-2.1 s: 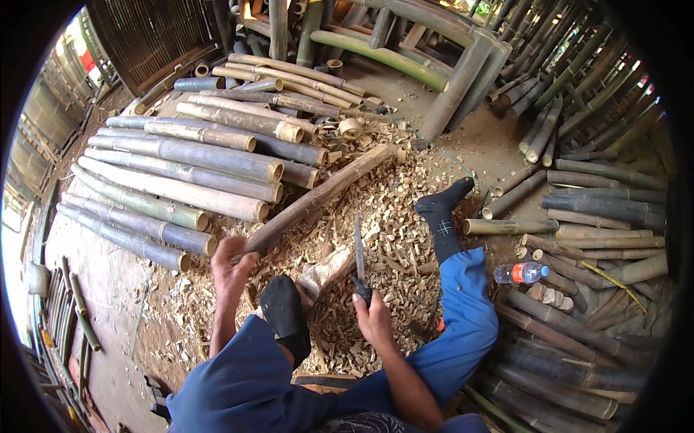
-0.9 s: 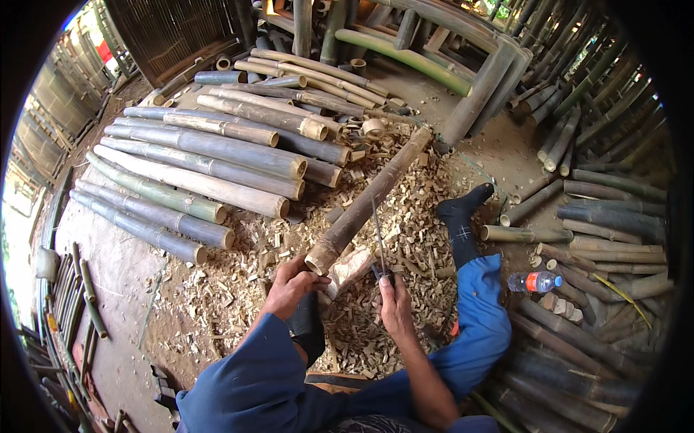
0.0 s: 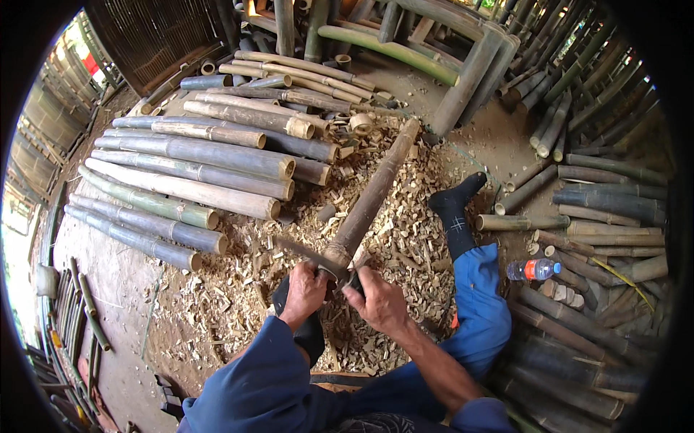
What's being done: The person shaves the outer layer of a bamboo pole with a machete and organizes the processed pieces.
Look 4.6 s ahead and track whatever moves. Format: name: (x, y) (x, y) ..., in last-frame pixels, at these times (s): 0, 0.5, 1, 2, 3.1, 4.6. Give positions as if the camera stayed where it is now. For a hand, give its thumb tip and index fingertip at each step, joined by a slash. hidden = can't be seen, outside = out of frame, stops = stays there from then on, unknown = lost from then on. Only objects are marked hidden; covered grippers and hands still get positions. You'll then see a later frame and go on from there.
machete with black handle: (321, 261) (317, 262) (362, 245) (354, 252) (369, 245) (333, 247)
left hand: (321, 268)/(322, 269) (327, 263)/(325, 271) (333, 263)/(337, 277) (333, 270)/(337, 281) (328, 269)/(331, 269) (335, 268)/(342, 268)
right hand: (348, 285)/(361, 267) (349, 286)/(365, 274) (370, 265)/(381, 262) (367, 267)/(375, 268) (374, 272)/(381, 275) (360, 280)/(371, 272)

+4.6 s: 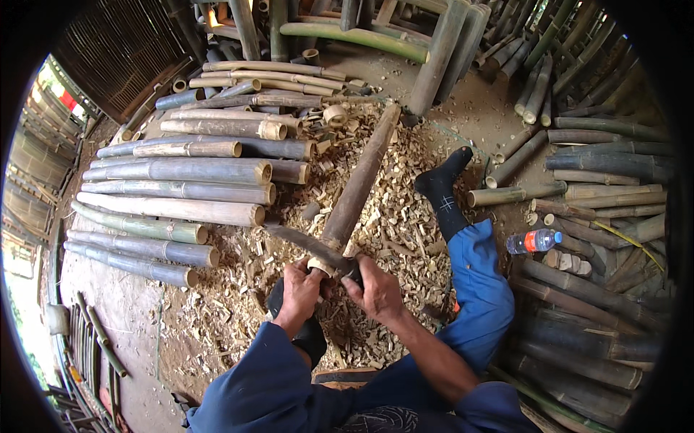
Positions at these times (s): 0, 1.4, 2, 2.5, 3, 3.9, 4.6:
machete with black handle: (317, 248) (394, 171) (388, 177) (368, 190) (404, 177) (393, 266) (394, 269)
brown bamboo pole with pale shaved end: (357, 188) (369, 171) (369, 173) (359, 174) (364, 173) (353, 182) (198, 135)
left hand: (323, 268)/(330, 267) (339, 218)/(323, 203) (329, 221)/(315, 214) (325, 221)/(314, 190) (327, 229)/(319, 192) (338, 268)/(362, 249) (240, 134)/(245, 145)
right hand: (348, 277)/(360, 268) (410, 247)/(427, 222) (397, 255)/(418, 230) (386, 265)/(411, 236) (385, 265)/(407, 234) (386, 293)/(402, 283) (385, 295)/(400, 282)

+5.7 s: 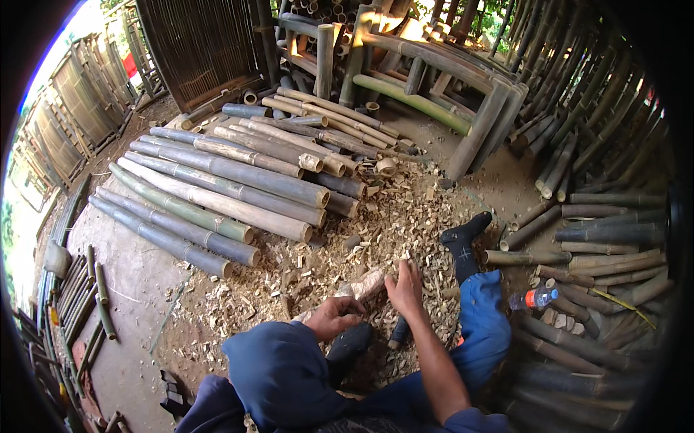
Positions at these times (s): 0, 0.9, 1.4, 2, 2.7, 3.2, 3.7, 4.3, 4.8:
dark mottled bamboo pole: (317, 133) (317, 133) (326, 128) (292, 244) (290, 274) stops
bunch of thin pale bamboo poles: (334, 117) (334, 117) (334, 117) (334, 117) (334, 117) (334, 117) (327, 116) (349, 136) (409, 193)
left hand: (358, 319)/(363, 311) (343, 267)/(335, 251) (344, 267)/(336, 252) (339, 274)/(332, 255) (342, 271)/(336, 256) (341, 271)/(335, 260) (341, 271)/(335, 257) (343, 266)/(337, 251) (324, 299)/(334, 274)
right hand: (389, 275)/(401, 262) (362, 158)/(364, 145) (374, 183)/(379, 177) (368, 226)/(367, 214) (376, 150)/(386, 134) (383, 153)/(391, 126) (383, 152)/(389, 132) (400, 191)/(407, 183) (417, 271)/(423, 269)

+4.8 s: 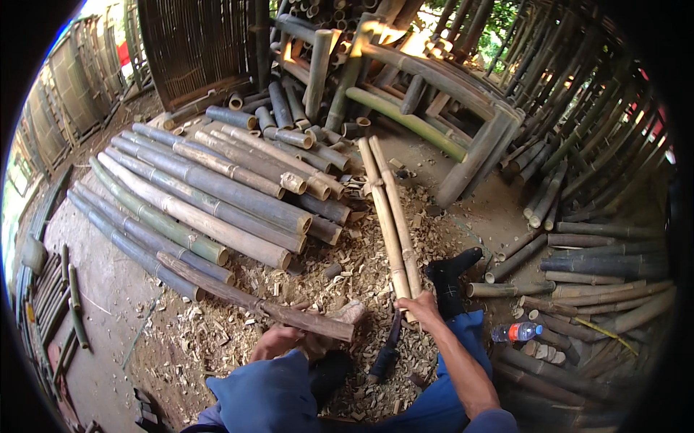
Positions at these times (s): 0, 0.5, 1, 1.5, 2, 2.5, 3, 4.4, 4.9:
machete with black handle: (390, 344) (390, 344) (390, 344) (390, 344) (390, 344) (390, 344) (390, 344) (341, 307) (345, 312)
dark mottled bamboo pole: (252, 304) (254, 269) (331, 162) (249, 139) (251, 145) (250, 143) (254, 223) (203, 296) (206, 294)
bunch of thin pale bamboo poles: (390, 222) (393, 236) stops
left hand: (297, 333)/(306, 306) (308, 307)/(304, 301) (207, 306)/(195, 301) (175, 330)/(157, 330) (172, 332)/(155, 332) (174, 332)/(157, 331) (176, 304)/(165, 300) (208, 268)/(202, 270) (218, 273)/(208, 266)
right hand: (394, 305)/(401, 301) (339, 331)/(349, 298) (363, 240)/(375, 221) (286, 164)/(289, 148) (278, 164)/(285, 151) (277, 164)/(284, 151) (316, 280)/(323, 251) (347, 348)/(359, 333) (344, 347)/(356, 340)

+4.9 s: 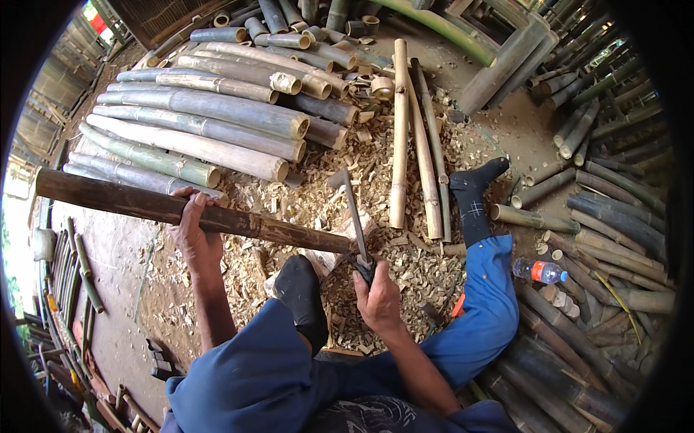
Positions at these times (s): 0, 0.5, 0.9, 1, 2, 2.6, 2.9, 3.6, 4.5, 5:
machete with black handle: (358, 229) (357, 236) (358, 237) (349, 230) (351, 219) (368, 228) (352, 217) (351, 229) (346, 227) (356, 213)
dark mottled bamboo pole: (206, 218) (206, 206) (208, 207) (200, 215) (197, 210) (202, 211) (196, 215) (195, 206) (192, 217) (187, 216)
left hand: (202, 193)/(191, 187) (207, 188)/(194, 179) (207, 193)/(193, 175) (184, 190)/(173, 183) (202, 200)/(185, 173) (186, 182)/(175, 180) (187, 189)/(174, 178) (184, 182)/(172, 175) (177, 187)/(165, 185) (178, 192)/(163, 183)

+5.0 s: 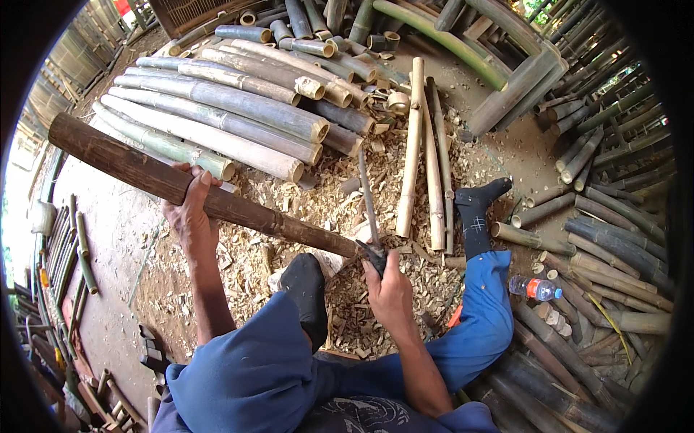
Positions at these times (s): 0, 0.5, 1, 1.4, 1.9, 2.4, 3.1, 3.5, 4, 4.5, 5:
machete with black handle: (371, 216) (364, 212) (372, 227) (373, 227) (366, 236) (379, 240) (390, 165) (369, 165) (367, 183) (372, 160) (383, 219)
dark mottled bamboo pole: (208, 199) (206, 204) (206, 198) (210, 200) (218, 206) (209, 171) (270, 81) (308, 61) (322, 75) (327, 43) (327, 50)
left hand: (203, 174)/(188, 164) (189, 169)/(180, 174) (207, 168)/(195, 159) (205, 175)/(187, 161) (205, 204)/(188, 176) (205, 170)/(176, 142) (302, 120)/(276, 87) (338, 119)/(314, 85) (347, 109)/(325, 83) (348, 85)/(327, 64) (349, 89)/(323, 70)
right hand: (366, 265)/(380, 260) (362, 269)/(377, 263) (366, 270)/(380, 269) (362, 271)/(377, 267) (369, 272)/(382, 271) (373, 280)/(383, 280) (401, 238)/(413, 214) (377, 221)/(388, 215) (378, 224)/(390, 219) (379, 213)/(386, 216) (385, 237)/(391, 238)

